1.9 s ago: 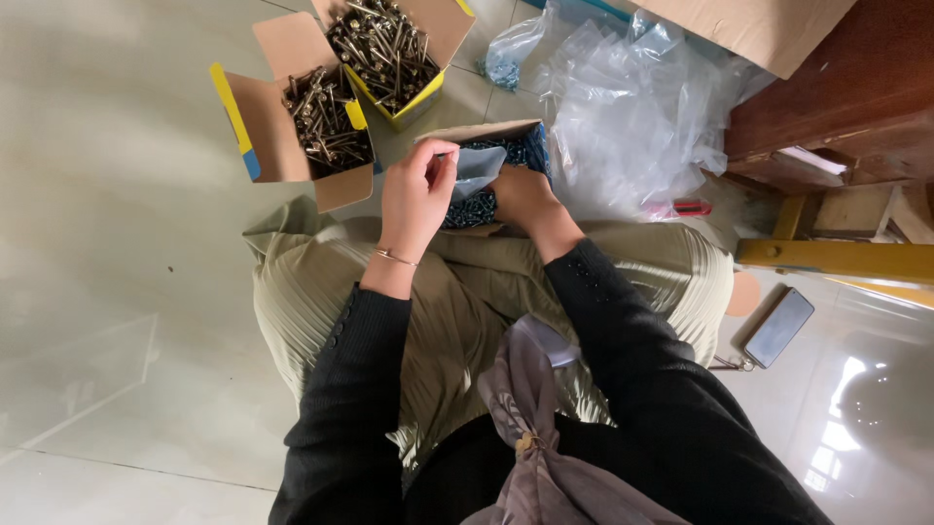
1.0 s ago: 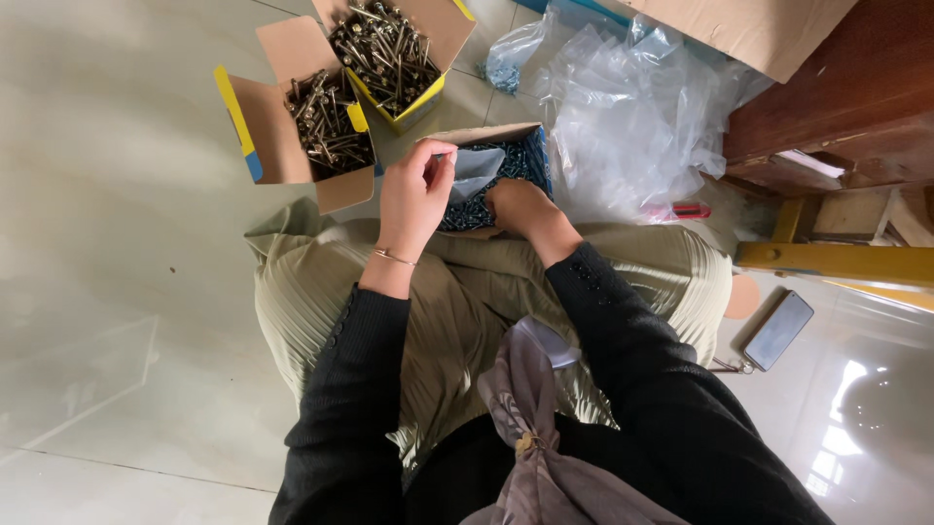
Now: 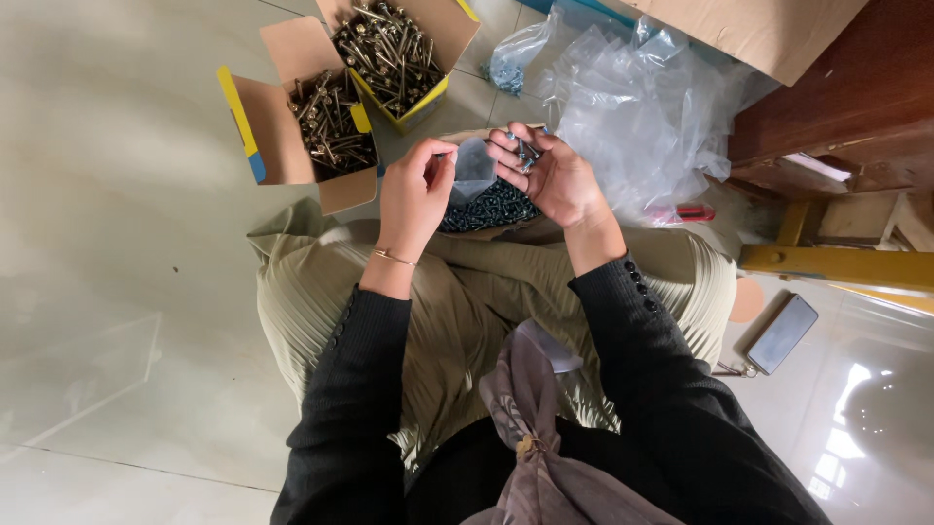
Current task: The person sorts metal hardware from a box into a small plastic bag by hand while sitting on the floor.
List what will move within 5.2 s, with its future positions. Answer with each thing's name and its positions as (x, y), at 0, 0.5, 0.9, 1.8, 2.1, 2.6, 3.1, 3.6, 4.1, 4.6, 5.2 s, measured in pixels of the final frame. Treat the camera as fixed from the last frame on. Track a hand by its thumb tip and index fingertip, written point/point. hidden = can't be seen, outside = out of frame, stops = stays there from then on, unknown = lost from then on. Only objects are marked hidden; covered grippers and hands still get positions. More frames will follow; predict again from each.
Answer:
handful of small blue screws: (525, 152) (536, 140) (534, 132) hidden hidden hidden hidden hidden hidden hidden hidden
right hand: (538, 137)/(512, 126) (551, 128)/(530, 112) (538, 157)/(524, 99) (487, 209)/(492, 190) (480, 217)/(491, 197) (486, 223)/(484, 206) (497, 213)/(490, 212) (537, 143)/(506, 125) (496, 159)/(475, 126) (470, 223)/(489, 192) (476, 224)/(489, 200)

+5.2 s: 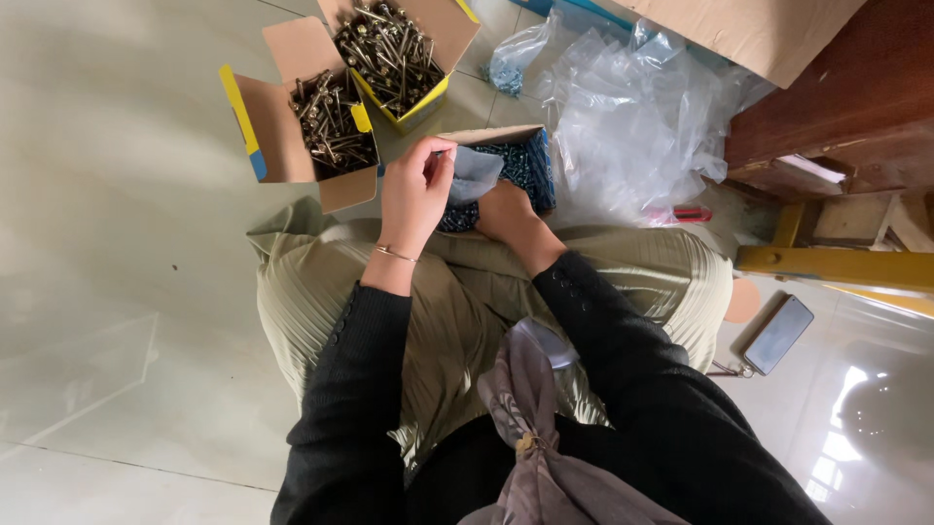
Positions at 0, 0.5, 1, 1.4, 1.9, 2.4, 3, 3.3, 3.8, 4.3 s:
handful of small blue screws: hidden (510, 177) (533, 174) (538, 169) (539, 169) (545, 145) hidden hidden hidden hidden
right hand: (475, 223)/(489, 199) (496, 189)/(495, 182) (540, 145)/(521, 139) (554, 152)/(521, 116) (560, 152)/(524, 114) (556, 151)/(553, 127) (507, 170)/(505, 153) (495, 218)/(492, 201) (496, 224)/(491, 211) (492, 202)/(490, 195)

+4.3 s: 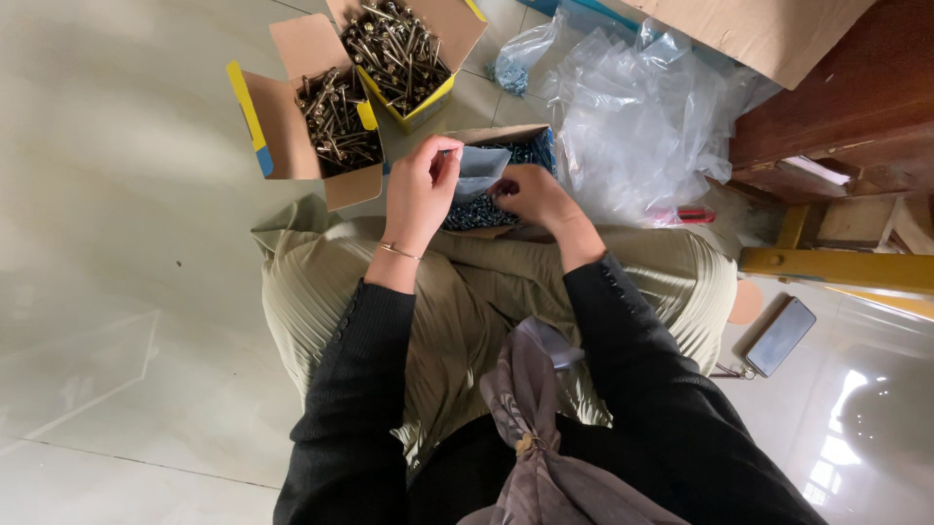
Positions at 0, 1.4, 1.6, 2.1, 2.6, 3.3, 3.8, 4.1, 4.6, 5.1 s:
right hand: (496, 200)/(495, 193) (541, 176)/(524, 110) (542, 174)/(529, 107) (537, 142)/(517, 117) (478, 216)/(494, 200) (492, 222)/(494, 207) (495, 188)/(495, 177) (531, 143)/(514, 150) (561, 144)/(530, 118) (545, 174)/(528, 118)

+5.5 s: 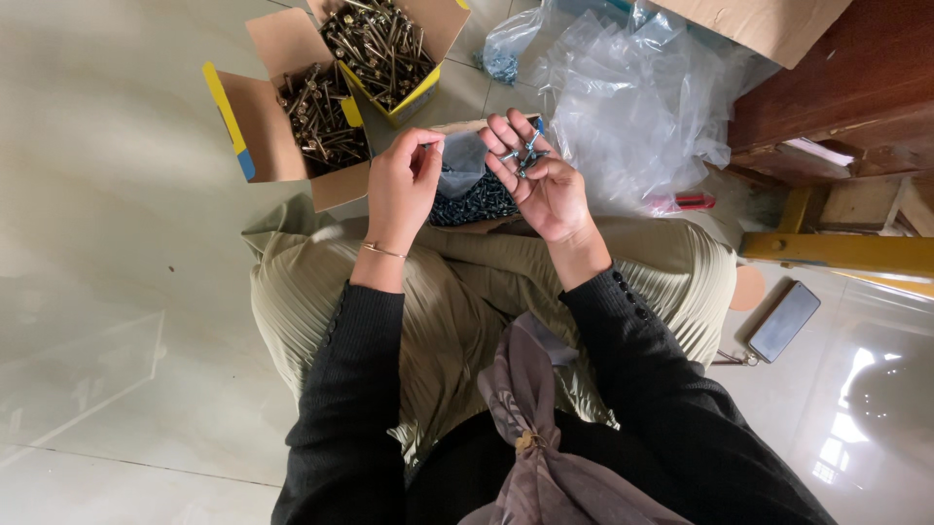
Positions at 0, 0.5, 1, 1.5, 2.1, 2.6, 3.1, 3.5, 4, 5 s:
right hand: (529, 176)/(510, 116) (535, 160)/(536, 116) (525, 138)/(510, 111) (451, 214)/(479, 185) (471, 202)/(478, 185) (513, 172)/(513, 149) (529, 161)/(504, 137) (527, 163)/(504, 132) (527, 163)/(508, 138) (496, 182)/(494, 144)

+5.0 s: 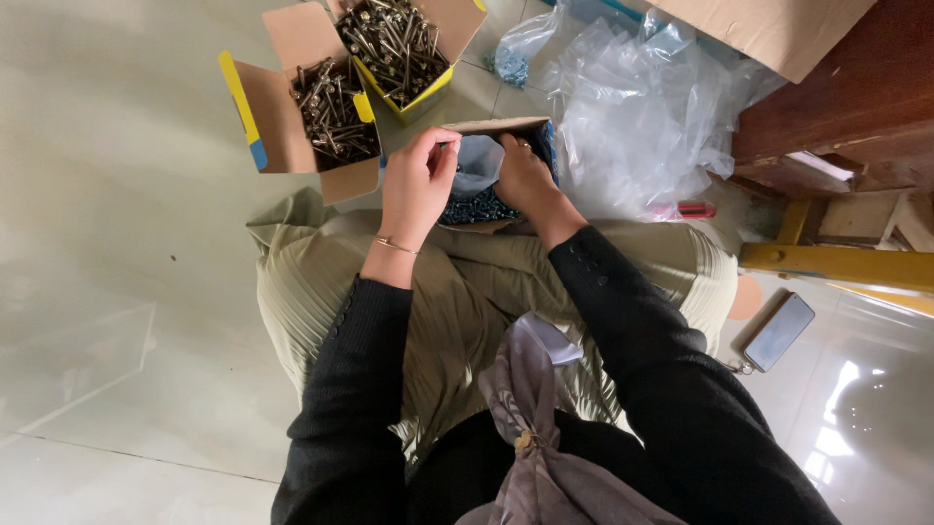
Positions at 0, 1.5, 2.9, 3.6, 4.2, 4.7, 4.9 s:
handful of small blue screws: hidden (535, 163) (543, 137) hidden hidden hidden hidden
right hand: (502, 181)/(502, 143) (554, 143)/(522, 126) (546, 154)/(538, 121) (470, 200)/(483, 162) (478, 207)/(494, 174) (490, 202)/(488, 186) (525, 170)/(521, 155)

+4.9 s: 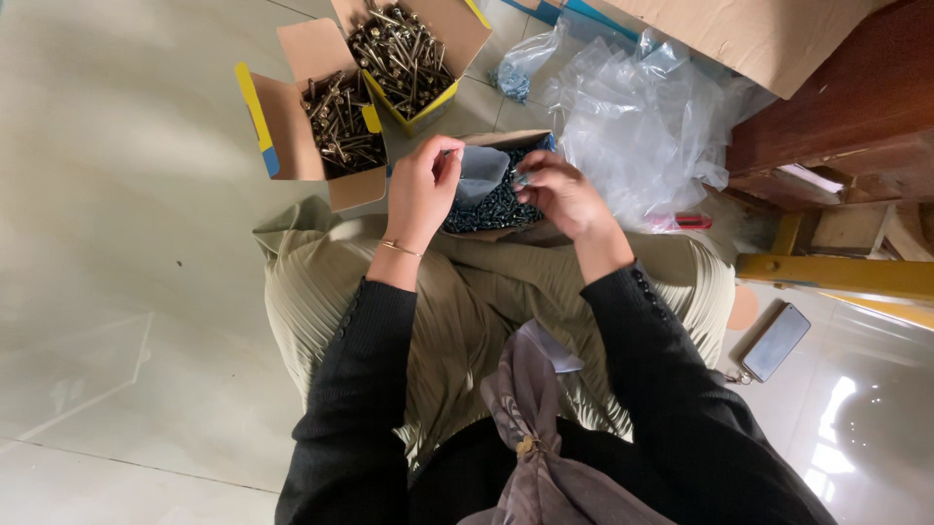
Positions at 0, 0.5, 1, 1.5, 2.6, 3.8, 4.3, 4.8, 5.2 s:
handful of small blue screws: (521, 179) (539, 171) (536, 170) (552, 145) hidden hidden hidden hidden hidden
right hand: (529, 179)/(525, 165) (551, 177)/(528, 138) (543, 189)/(524, 139) (551, 166)/(542, 120) (502, 214)/(500, 209) (541, 176)/(527, 141) stops

